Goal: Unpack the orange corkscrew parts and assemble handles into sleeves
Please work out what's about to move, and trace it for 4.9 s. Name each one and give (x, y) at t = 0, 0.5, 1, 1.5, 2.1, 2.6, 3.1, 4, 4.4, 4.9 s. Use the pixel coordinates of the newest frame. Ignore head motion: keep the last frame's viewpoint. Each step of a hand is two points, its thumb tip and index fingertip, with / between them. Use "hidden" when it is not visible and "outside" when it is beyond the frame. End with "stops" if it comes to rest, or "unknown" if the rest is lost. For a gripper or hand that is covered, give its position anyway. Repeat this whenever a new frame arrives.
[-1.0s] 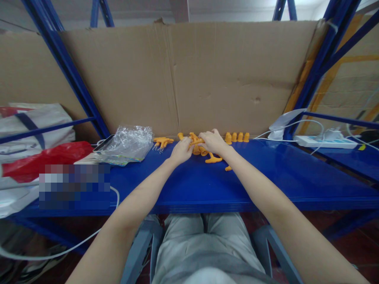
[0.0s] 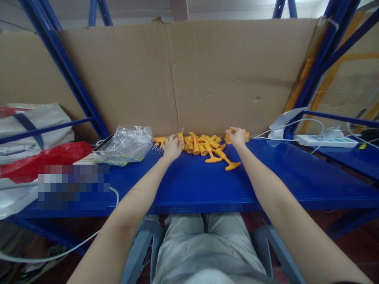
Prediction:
orange T-shaped corkscrew handle: (179, 139) (172, 139) (171, 138) (173, 136) (170, 142) (169, 142) hidden hidden hidden hidden
orange corkscrew sleeve: (230, 132) (239, 141) (237, 141) (236, 139) stops
orange T-shaped corkscrew handle: (232, 166) (232, 166) (232, 166) (232, 166) (232, 166) (232, 166) (233, 165) (193, 139) (194, 140) (192, 142)
orange corkscrew sleeve: (221, 154) (221, 154) (221, 154) (221, 154) (221, 154) (221, 154) (223, 155) (201, 140) (201, 142) (197, 140)
left hand: (180, 140)/(181, 140) (174, 141)/(177, 142) (174, 140)/(175, 141) (179, 145)/(176, 138) (171, 149)/(172, 143) (172, 149)/(169, 144) (173, 144)/(172, 140) (192, 143)/(195, 141) (192, 145)/(195, 144) (192, 144)/(192, 147)
right hand: (226, 131)/(229, 128) (236, 140)/(237, 137) (237, 142)/(234, 141) (234, 144)/(232, 142) (234, 145)/(232, 142) (233, 141)/(231, 141) (213, 155)/(219, 154) (201, 140)/(199, 137) (198, 144)/(196, 142) (197, 141)/(194, 140)

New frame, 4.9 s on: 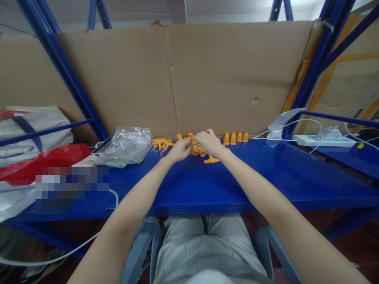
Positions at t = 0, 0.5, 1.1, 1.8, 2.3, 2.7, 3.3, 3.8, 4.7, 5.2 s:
orange T-shaped corkscrew handle: (190, 144) (188, 146) (181, 154) (181, 157) (181, 157) (179, 151) (173, 140) (170, 142) stops
orange corkscrew sleeve: (197, 141) (195, 142) (192, 142) (193, 143) (193, 143) (227, 130) (244, 139) (243, 139) (239, 139) (239, 139)
left hand: (191, 146)/(192, 148) (193, 146)/(189, 150) (192, 147)/(187, 150) (190, 146)/(189, 150) (190, 147)/(190, 150) (183, 143)/(186, 143) (179, 140)/(179, 137) (176, 145)/(179, 143) (173, 150)/(171, 144) (174, 150)/(172, 145)
right hand: (196, 142)/(193, 141) (195, 142)/(192, 143) (191, 143)/(189, 144) (193, 141)/(190, 142) (194, 143)/(189, 144) (223, 131)/(223, 127) (241, 144)/(243, 139) (241, 147)/(239, 144) (241, 144)/(238, 143) (216, 145)/(217, 146)

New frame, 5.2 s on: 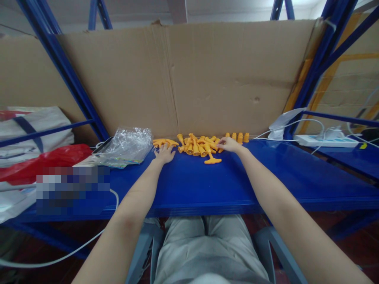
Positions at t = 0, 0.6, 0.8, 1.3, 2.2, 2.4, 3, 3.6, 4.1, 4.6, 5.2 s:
orange T-shaped corkscrew handle: hidden (203, 136) (197, 129) (191, 139) (191, 141) (191, 142) (190, 141) (193, 142) (193, 141) (185, 147) (176, 137)
orange corkscrew sleeve: (217, 142) (214, 139) (210, 134) (200, 140) (198, 140) (198, 140) (198, 140) (199, 144) (198, 142) (208, 133) (247, 139)
left hand: (174, 150)/(173, 145) (175, 148)/(175, 148) (177, 138)/(177, 131) (190, 142)/(193, 141) (190, 143)/(192, 143) (191, 142)/(193, 142) (190, 141)/(191, 145) (193, 146)/(193, 148) (193, 142)/(194, 145) (195, 141)/(191, 145) (175, 137)/(178, 136)
right hand: (216, 145)/(217, 146) (216, 141)/(215, 136) (212, 137)/(208, 130) (200, 143)/(195, 137) (201, 140)/(196, 138) (202, 140)/(196, 138) (200, 140)/(195, 138) (195, 148)/(196, 145) (197, 144)/(197, 143) (209, 132)/(206, 132) (244, 136)/(246, 135)

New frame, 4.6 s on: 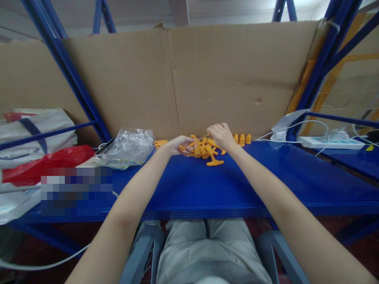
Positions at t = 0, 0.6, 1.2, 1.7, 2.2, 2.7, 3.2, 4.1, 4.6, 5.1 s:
orange T-shaped corkscrew handle: (187, 148) (178, 139) (175, 145) (173, 144) (173, 144) hidden hidden hidden hidden hidden
orange corkscrew sleeve: (210, 134) (249, 141) stops
orange T-shaped corkscrew handle: hidden (224, 150) (224, 150) (224, 150) (224, 150) (222, 148) (220, 140) (199, 138) stops
orange corkscrew sleeve: hidden (213, 143) (213, 143) (213, 143) (213, 143) (212, 143) (213, 132) (208, 132) (209, 137) (211, 141)
left hand: (197, 143)/(193, 147) (177, 139)/(180, 137) (177, 152)/(180, 149) (179, 154)/(178, 148) (172, 153)/(174, 146) (173, 151)/(174, 147) (193, 148)/(196, 143) (195, 141)/(199, 138) (199, 142)/(203, 139) (200, 143)/(203, 143)
right hand: (211, 133)/(208, 134) (246, 138)/(248, 137) (249, 145)/(250, 142) (249, 145)/(248, 142) (252, 138)/(249, 138) (220, 149)/(218, 149) (218, 140)/(217, 138) (206, 131)/(208, 131) (207, 134)/(213, 138) (207, 145)/(206, 143)

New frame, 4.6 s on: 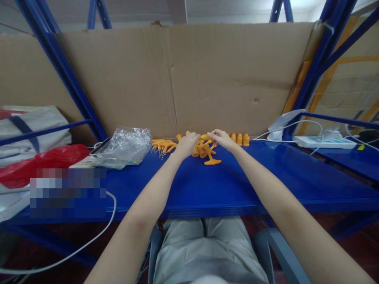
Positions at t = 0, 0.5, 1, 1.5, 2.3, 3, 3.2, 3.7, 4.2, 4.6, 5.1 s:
orange T-shaped corkscrew handle: (196, 138) (194, 138) (195, 142) (194, 145) (191, 150) (193, 147) (193, 147) (179, 134) (173, 142) (172, 142) hidden
orange corkscrew sleeve: (207, 136) (208, 141) (206, 139) (205, 138) (205, 138) (205, 139) (212, 135) (232, 144) (228, 143) stops
left hand: (196, 141)/(200, 139) (198, 142)/(201, 143) (198, 142)/(199, 144) (203, 141)/(202, 146) (202, 140)/(200, 144) (202, 141)/(198, 144) (202, 141)/(197, 145) (181, 138)/(185, 135) (173, 145)/(176, 142) (176, 149)/(176, 145) (176, 149)/(177, 146)
right hand: (204, 133)/(210, 137) (205, 145)/(204, 142) (207, 140)/(203, 137) (209, 136)/(202, 135) (209, 135)/(204, 133) (209, 137)/(204, 138) (214, 135)/(211, 133) (228, 144)/(230, 146) (224, 145)/(228, 140) (221, 140)/(223, 141) (206, 147)/(207, 147)

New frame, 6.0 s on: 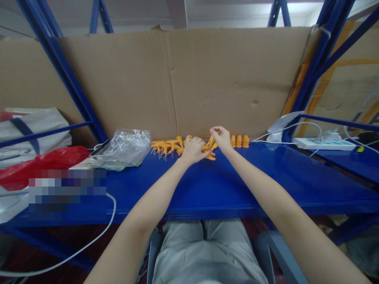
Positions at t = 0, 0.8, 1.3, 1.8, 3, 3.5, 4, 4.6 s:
orange T-shaped corkscrew handle: (206, 151) (201, 140) (197, 144) (196, 145) (194, 147) (194, 146) (175, 137) (174, 144)
orange corkscrew sleeve: (212, 140) (211, 136) (208, 144) (205, 142) (203, 142) (217, 134) (227, 139) (238, 144)
left hand: (210, 151)/(206, 150) (201, 142)/(205, 139) (198, 146)/(199, 148) (199, 144)/(199, 148) (203, 142)/(201, 146) (200, 140)/(199, 145) (177, 138)/(183, 136) (176, 150)/(181, 148)
right hand: (210, 129)/(210, 130) (210, 128)/(210, 130) (203, 144)/(202, 143) (206, 141)/(203, 140) (204, 141)/(199, 141) (216, 134)/(214, 133) unknown

